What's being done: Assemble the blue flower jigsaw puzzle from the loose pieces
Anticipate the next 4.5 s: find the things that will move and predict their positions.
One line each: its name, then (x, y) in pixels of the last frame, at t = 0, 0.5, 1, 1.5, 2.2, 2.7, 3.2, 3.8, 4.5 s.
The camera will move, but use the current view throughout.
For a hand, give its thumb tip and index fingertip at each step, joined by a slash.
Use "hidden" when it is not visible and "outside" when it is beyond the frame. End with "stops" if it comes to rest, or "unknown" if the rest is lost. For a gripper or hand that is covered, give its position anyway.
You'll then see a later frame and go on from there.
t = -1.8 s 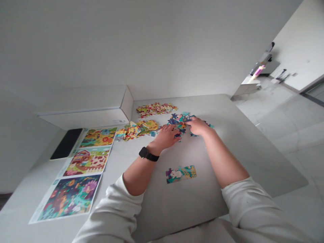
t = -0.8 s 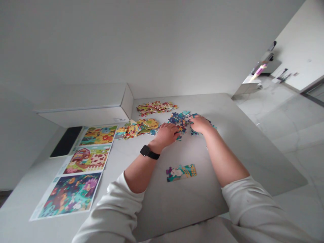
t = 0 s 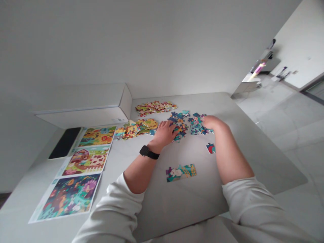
purple and teal puzzle piece: hidden hidden hidden hidden hidden hidden (212, 126) (203, 125) (180, 144)
left hand: (177, 131)/(177, 128) (183, 139)/(185, 135) (182, 139)/(183, 135) (181, 138)/(183, 136) (180, 137)/(182, 135) (180, 137)/(182, 134) (180, 135)/(184, 130) (170, 131)/(168, 126) (182, 148)/(176, 146)
right hand: (203, 125)/(202, 124) (203, 125)/(194, 124) (207, 126)/(199, 123) (215, 132)/(206, 132) (220, 131)/(214, 127) (211, 127)/(209, 126) (207, 129)/(208, 123) (203, 125)/(203, 118) (182, 143)/(182, 137)

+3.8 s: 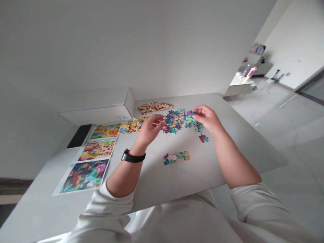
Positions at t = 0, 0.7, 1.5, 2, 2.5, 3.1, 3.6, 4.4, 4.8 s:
purple and teal puzzle piece: (190, 115) (173, 132) (183, 143) (182, 144) (182, 146) (183, 146) (183, 147) (179, 150) (179, 150)
left hand: (165, 121)/(164, 119) (176, 137)/(172, 136) (177, 154)/(179, 152) (180, 160)/(183, 157) (180, 160)/(182, 160) (180, 161)/(184, 158) (183, 163)/(186, 158) (166, 140)/(168, 136) (164, 136)/(161, 128)
right hand: (192, 117)/(193, 112) (176, 133)/(176, 129) (184, 146)/(184, 142) (184, 146)/(183, 143) (184, 148)/(184, 144) (186, 146)/(183, 143) (185, 147)/(181, 145) (186, 124)/(184, 123) (213, 99)/(211, 98)

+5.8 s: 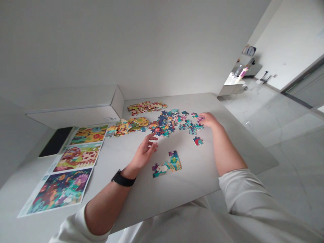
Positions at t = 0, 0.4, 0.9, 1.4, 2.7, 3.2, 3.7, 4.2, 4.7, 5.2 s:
magenta puzzle piece: (201, 119) (196, 115) (169, 126) (167, 126) (173, 142) (172, 150) (172, 151) (173, 149) (173, 150) (176, 157)
left hand: (157, 142)/(156, 134) (158, 144)/(158, 136) (161, 123)/(158, 120) (168, 132)/(163, 130) (166, 134)/(167, 135) (167, 144)/(168, 143) (168, 151)/(172, 150) (170, 161)/(174, 154) (172, 172)/(175, 155) (177, 165)/(177, 155)
right hand: (200, 122)/(199, 116) (195, 114)/(194, 108) (171, 123)/(170, 115) (168, 124)/(168, 117) (171, 140)/(172, 138) (171, 146)/(171, 145) (174, 146)/(172, 145) (174, 148)/(171, 143) (174, 149)/(173, 144) (196, 123)/(195, 122)

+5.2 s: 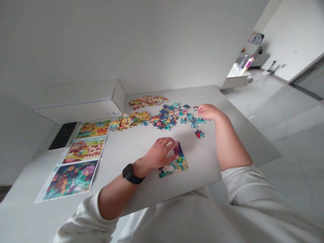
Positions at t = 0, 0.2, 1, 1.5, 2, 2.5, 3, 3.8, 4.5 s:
pink flower puzzle piece: (206, 119) (206, 119) (202, 115) (174, 130) (166, 134) (168, 136) (174, 141) (175, 142) (176, 143)
left hand: (178, 157)/(178, 147) (168, 135)/(168, 134) (162, 131)/(162, 130) (166, 134)/(165, 134) (167, 136)/(164, 137) (169, 137)/(166, 138) (169, 143)/(172, 139) (174, 150)/(176, 144) (178, 164)/(181, 147)
right hand: (197, 116)/(196, 115) (207, 117)/(207, 113) (202, 116)/(202, 112) (175, 129)/(176, 123) (168, 133)/(170, 130) (170, 136)/(173, 133) (175, 138)/(176, 136) (177, 137)/(176, 133) (179, 137)/(176, 135)

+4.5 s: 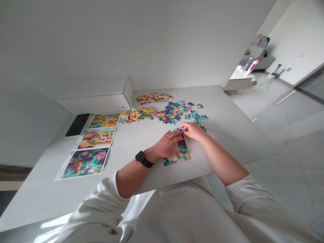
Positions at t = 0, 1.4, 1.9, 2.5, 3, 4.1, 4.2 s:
dark blue corner puzzle piece: (191, 104) (191, 104) (191, 104) (190, 104) (188, 106) (172, 124) (172, 124)
left hand: (181, 155)/(184, 140) (169, 136)/(173, 131) (172, 137)/(175, 133) (171, 137)/(174, 133) (170, 136)/(173, 132) (172, 128)/(168, 131) (172, 128)/(168, 131)
right hand: (182, 132)/(180, 130) (180, 133)/(177, 130) (195, 114)/(194, 113) (191, 107)/(191, 107) (190, 108)/(190, 106) (172, 124)/(175, 123) (174, 123)/(176, 122)

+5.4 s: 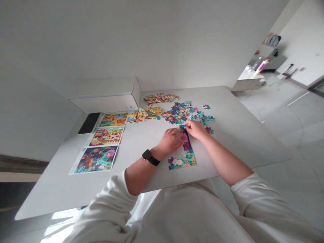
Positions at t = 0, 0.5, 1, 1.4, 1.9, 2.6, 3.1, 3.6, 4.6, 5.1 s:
left hand: (184, 142)/(186, 136) (184, 143)/(186, 137) (183, 158)/(186, 138) (187, 159)/(188, 138) (180, 137)/(180, 127) (159, 107)/(165, 104) (158, 114)/(164, 112) (166, 122)/(172, 118) (171, 125)/(175, 119) (173, 126)/(178, 117)
right hand: (185, 128)/(183, 126) (185, 129)/(183, 126) (184, 130)/(183, 129) (189, 124)/(188, 124) (190, 122)/(188, 119) (186, 102)/(185, 98) (174, 125)/(169, 123) (183, 118)/(184, 116) (183, 117)/(181, 116) (188, 115)/(191, 113)

